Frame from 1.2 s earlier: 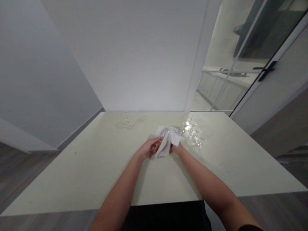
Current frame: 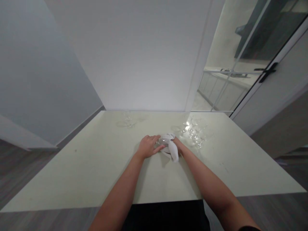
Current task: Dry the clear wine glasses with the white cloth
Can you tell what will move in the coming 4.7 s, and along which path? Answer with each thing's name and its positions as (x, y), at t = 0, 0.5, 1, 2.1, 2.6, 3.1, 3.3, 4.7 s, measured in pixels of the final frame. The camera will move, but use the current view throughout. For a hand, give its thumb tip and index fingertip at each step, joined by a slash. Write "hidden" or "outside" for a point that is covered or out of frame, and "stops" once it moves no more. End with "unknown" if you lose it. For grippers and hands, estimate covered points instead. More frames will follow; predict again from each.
white cloth: (172, 147) (171, 146) (169, 146) (168, 144) (169, 146) (168, 147) (167, 147) (167, 154)
left hand: (164, 147)/(161, 138) (165, 147)/(160, 141) (160, 139)/(158, 143) (163, 140)/(159, 141) (163, 140)/(160, 141) (164, 141)/(160, 142) (164, 141)/(160, 141) (156, 134)/(163, 135)
right hand: (164, 141)/(165, 141) (166, 142)/(166, 142) (165, 145)/(167, 146) (165, 143)/(166, 145) (165, 142)/(165, 144) (161, 147)/(161, 145) (161, 144)/(161, 144) (159, 145)/(158, 148)

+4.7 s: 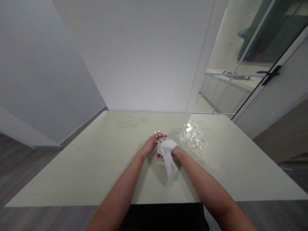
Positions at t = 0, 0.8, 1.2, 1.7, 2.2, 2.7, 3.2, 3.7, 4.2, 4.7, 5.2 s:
white cloth: (167, 155) (162, 153) (163, 154) (164, 153) (164, 153) (164, 153) (164, 154) (168, 154) (160, 151) (158, 155) (158, 158)
clear wine glass: (160, 139) (155, 136) (157, 137) (157, 136) (157, 136) (157, 136) (158, 136) (159, 136) (152, 137) (155, 140) (155, 141)
left hand: (157, 134)/(164, 136) (154, 131)/(154, 130) (156, 132)/(156, 130) (156, 132)/(156, 130) (157, 132)/(156, 131) (158, 133)/(156, 131) (157, 133)/(157, 130) (157, 133)/(160, 130) (146, 128)/(150, 131) (149, 128)/(154, 134) (150, 129)/(156, 136)
right hand: (160, 146)/(159, 149) (159, 145)/(155, 142) (160, 144)/(156, 142) (162, 143)/(158, 141) (162, 143)/(158, 140) (162, 143)/(158, 141) (162, 143)/(157, 142) (161, 144)/(160, 144) (163, 142)/(158, 140) (159, 149)/(157, 150) (157, 152)/(156, 153)

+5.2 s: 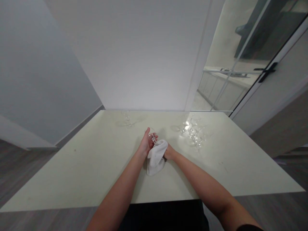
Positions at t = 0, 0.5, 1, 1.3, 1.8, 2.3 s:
white cloth: (157, 157) (157, 156) (160, 148) (161, 148) (161, 148) (161, 146)
clear wine glass: (154, 140) (154, 139) (152, 133) stops
left hand: (149, 128)/(155, 134) (149, 128)/(155, 135) (152, 130)/(148, 125) (161, 136)/(154, 127) (160, 136)/(154, 127) (158, 135)/(151, 126)
right hand: (156, 150)/(155, 152) (156, 149)/(155, 151) (161, 139)/(160, 140) (164, 137)/(161, 137) stops

